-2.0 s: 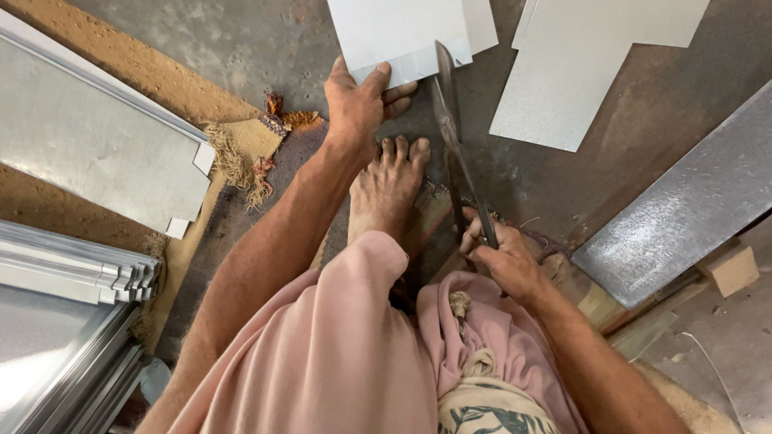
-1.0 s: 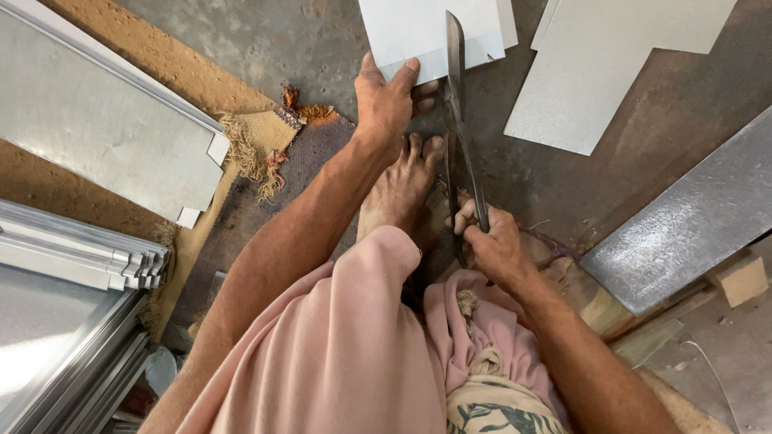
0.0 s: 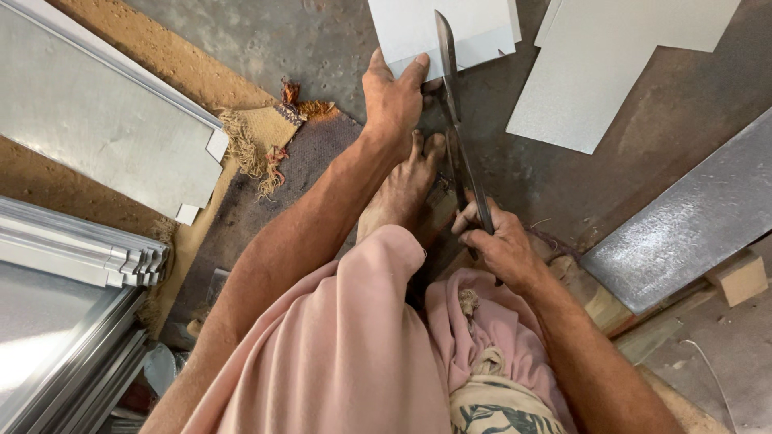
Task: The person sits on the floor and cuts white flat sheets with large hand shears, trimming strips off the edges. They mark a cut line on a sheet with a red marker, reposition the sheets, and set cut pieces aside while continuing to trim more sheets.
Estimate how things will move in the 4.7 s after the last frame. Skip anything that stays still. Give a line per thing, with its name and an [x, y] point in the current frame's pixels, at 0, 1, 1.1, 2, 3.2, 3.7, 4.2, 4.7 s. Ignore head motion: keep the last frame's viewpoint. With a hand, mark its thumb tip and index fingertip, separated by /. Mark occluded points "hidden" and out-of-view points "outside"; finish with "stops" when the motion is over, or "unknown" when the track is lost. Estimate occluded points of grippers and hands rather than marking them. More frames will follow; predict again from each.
large metal hand shears: [457, 130] [455, 130] [455, 131] [457, 127] [446, 136] [441, 135] [489, 174] [490, 188]
long rectangular white metal sheet: [437, 29] [436, 30] [434, 31] [434, 32] [450, 31] [449, 29] [422, 39] [412, 61]
small notched metal template strip: [456, 55] [455, 50] [456, 48] [458, 52] [469, 45] [467, 44] [431, 63] [422, 98]
left hand: [422, 58]/[411, 46] [394, 71]/[392, 72] [396, 79]/[394, 77] [398, 92]/[397, 74] [412, 84]/[412, 69] [409, 83]/[408, 68] [375, 94]/[374, 81] [369, 129]/[364, 114]
right hand: [468, 238]/[462, 234] [472, 227]/[467, 229] [472, 227]/[466, 228] [475, 224]/[469, 227] [470, 238]/[464, 236] [469, 232]/[461, 233] [521, 238]/[518, 225] [466, 83]/[464, 87]

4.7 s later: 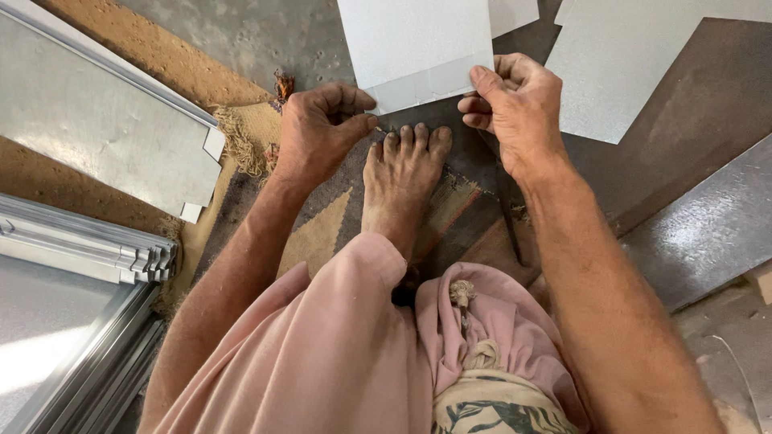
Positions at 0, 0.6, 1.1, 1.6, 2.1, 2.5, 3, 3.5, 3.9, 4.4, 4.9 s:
large metal hand shears: [502, 181] [502, 181] [502, 181] [508, 168] [486, 145] [470, 126] [467, 125] [503, 169] [560, 247] stops
long rectangular white metal sheet: [417, 43] [424, 64] [427, 60] [444, 11] [462, 11] [480, 14] outside outside outside [761, 72] outside
small notched metal template strip: [428, 84] [427, 93] [431, 90] [451, 17] [472, 18] [492, 24] [500, 21] [489, 17] [560, 123] [544, 117] [530, 111]
left hand: [372, 119]/[367, 103] [372, 114]/[367, 106] [378, 110]/[376, 101] [406, 35]/[405, 32] [421, 42]/[415, 38] [431, 54]/[427, 49] [433, 58]/[430, 53] [437, 49]/[434, 45] [495, 150]/[494, 147] outside [385, 6]/outside
right hand: [476, 67]/[475, 70] [483, 78]/[480, 75] [496, 78]/[492, 77] [512, 234]/[547, 203] [501, 239]/[504, 212] [498, 226]/[493, 213] [494, 216]/[485, 208] [534, 232]/[533, 230] [564, 162]/[564, 147] outside unknown

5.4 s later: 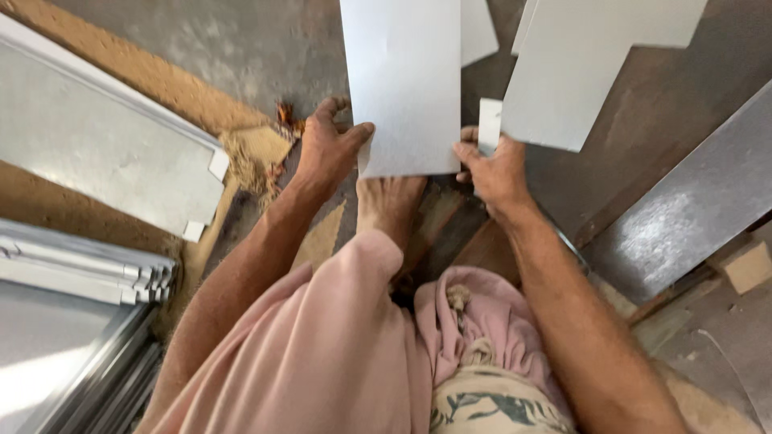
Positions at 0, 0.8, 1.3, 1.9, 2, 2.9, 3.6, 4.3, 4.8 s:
large metal hand shears: [557, 236] [557, 236] [557, 236] [557, 236] [557, 236] hidden hidden [524, 205] [483, 135]
long rectangular white metal sheet: [404, 82] [405, 105] [407, 126] [408, 130] [408, 131] [405, 132] [396, 125] [387, 13] [388, 11]
small notched metal template strip: [490, 125] [441, 134] [407, 159] [410, 165] [410, 164] [406, 166] [397, 165] [403, 32] [403, 41]
left hand: [369, 125]/[355, 102] [371, 165]/[359, 141] [358, 172]/[353, 174] [362, 175]/[362, 162] [363, 176]/[364, 164] [359, 184]/[361, 170] [377, 163]/[370, 143] [374, 37]/[360, 13] [381, 46]/[366, 27]
right hand: [457, 146]/[461, 139] [467, 133]/[479, 124] [446, 178]/[450, 151] [447, 174]/[459, 157] [447, 173]/[459, 156] [448, 177]/[449, 154] [443, 175]/[445, 153] [540, 243]/[565, 222] [486, 221]/[483, 188]

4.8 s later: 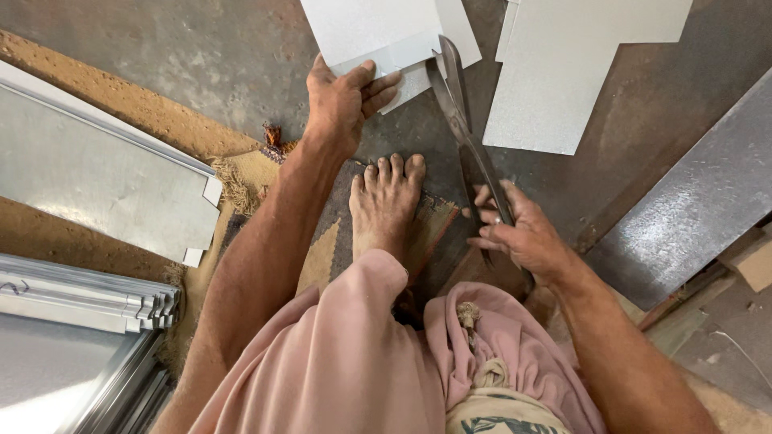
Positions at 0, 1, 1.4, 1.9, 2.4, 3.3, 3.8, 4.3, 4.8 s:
large metal hand shears: [470, 147] [458, 135] [458, 143] [442, 144] [438, 141] [437, 146] [433, 147] [432, 146] [435, 160]
long rectangular white metal sheet: [372, 30] [381, 42] [380, 40] [390, 40] [394, 47] [400, 39] stops
small notched metal template strip: [388, 58] [398, 80] [399, 79] [408, 74] [411, 76] [433, 70] stops
left hand: [367, 64]/[352, 46] [379, 85]/[360, 64] [378, 83]/[360, 63] [387, 81]/[373, 63] [389, 81]/[374, 65] [402, 83]/[390, 76] [405, 84]/[390, 77] [387, 76]/[371, 82] [381, 98]/[378, 97]
right hand: [484, 230]/[479, 197] [466, 207]/[457, 189] [462, 222]/[455, 202] [451, 217]/[445, 201] [454, 211]/[447, 202] [452, 220]/[446, 209] [451, 212]/[444, 212] [445, 208]/[442, 211] [454, 233]/[451, 223]

